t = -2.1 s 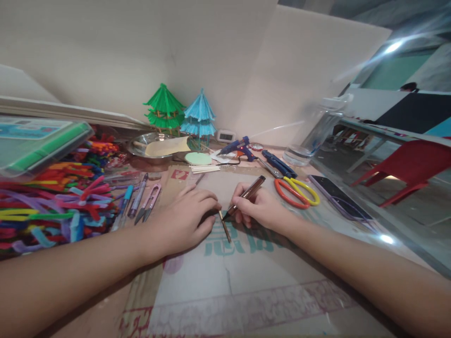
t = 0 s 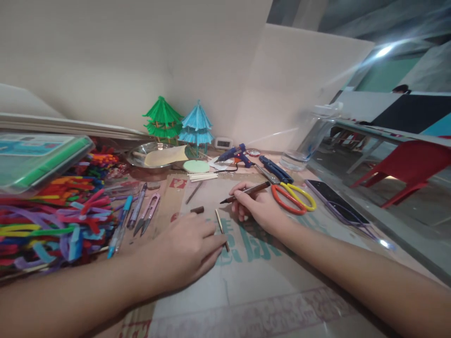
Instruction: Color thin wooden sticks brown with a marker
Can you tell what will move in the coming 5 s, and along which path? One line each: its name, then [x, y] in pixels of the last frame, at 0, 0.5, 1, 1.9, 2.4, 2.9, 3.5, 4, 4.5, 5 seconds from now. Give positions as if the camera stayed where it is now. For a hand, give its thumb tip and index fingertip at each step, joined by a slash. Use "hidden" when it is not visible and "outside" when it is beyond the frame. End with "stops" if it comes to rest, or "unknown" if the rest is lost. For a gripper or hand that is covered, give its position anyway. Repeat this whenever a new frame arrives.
brown marker: [245, 193] [244, 194] [241, 191] [243, 197] [241, 199] [242, 203] [242, 203] [241, 206] [243, 201] [242, 202]
left hand: [220, 244]/[223, 243] [218, 242]/[227, 242] [215, 242]/[227, 241] [219, 243]/[226, 243] [220, 242]/[226, 243] [219, 243]/[226, 245] [219, 242]/[226, 243] [220, 243]/[225, 219] [216, 237]/[225, 217] [208, 220]/[222, 213]
right hand: [231, 191]/[232, 195] [228, 195]/[233, 196] [227, 190]/[225, 192] [228, 200]/[231, 204] [227, 203]/[230, 207] [227, 207]/[231, 211] [227, 210]/[231, 213] [227, 213]/[232, 216] [228, 206]/[232, 210] [227, 206]/[229, 210]

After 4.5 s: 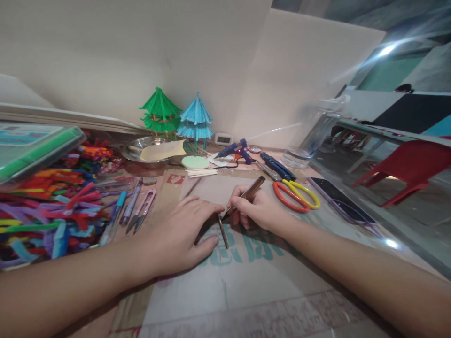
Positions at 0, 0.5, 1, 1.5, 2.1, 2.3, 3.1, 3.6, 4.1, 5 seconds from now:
brown marker: [244, 198] [242, 199] [242, 203] [242, 202] [242, 198] [243, 198] [240, 191] [238, 191] [239, 194] [239, 199]
left hand: [214, 236]/[224, 215] [206, 218]/[221, 211] [206, 218]/[220, 212] [207, 219]/[220, 212] [207, 219]/[222, 213] [213, 228]/[225, 227] [214, 237]/[225, 240] stops
right hand: [227, 203]/[231, 207] [226, 203]/[229, 207] [226, 210]/[231, 213] [225, 208]/[231, 212] [226, 203]/[230, 207] [226, 203]/[230, 207] [225, 192]/[228, 199] [222, 192]/[225, 197] [223, 198]/[228, 202] [223, 204]/[227, 208]

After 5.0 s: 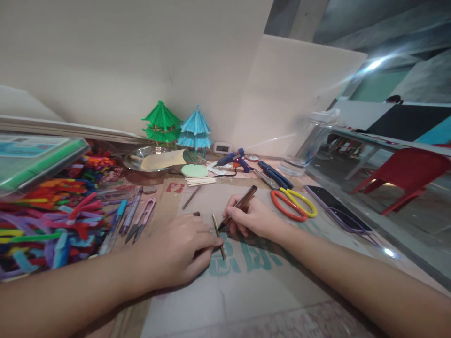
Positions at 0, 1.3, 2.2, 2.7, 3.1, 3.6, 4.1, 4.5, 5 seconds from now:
right hand: [222, 212]/[226, 217] [222, 211]/[226, 217] [224, 204]/[225, 203] [222, 204]/[224, 206] stops

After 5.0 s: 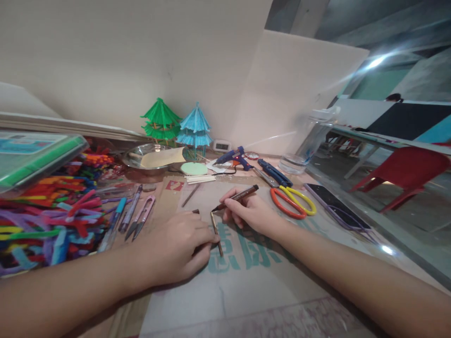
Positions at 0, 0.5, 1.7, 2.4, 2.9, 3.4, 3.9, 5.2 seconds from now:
right hand: [220, 202]/[222, 204] [221, 203]/[223, 207] [221, 203]/[222, 205] [220, 207]/[224, 211] [221, 209]/[224, 213] [220, 211]/[223, 214] [220, 205]/[224, 208] [222, 202]/[222, 205]

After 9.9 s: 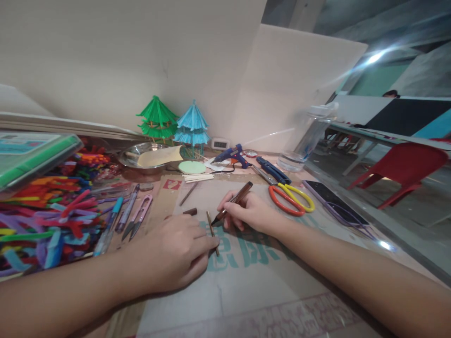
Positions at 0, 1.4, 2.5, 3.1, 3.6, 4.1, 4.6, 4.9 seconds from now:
right hand: [219, 208]/[219, 212] [222, 198]/[220, 200] [218, 203]/[220, 207] [218, 199]/[219, 203] [219, 200]/[220, 204] [219, 199]/[218, 202] stops

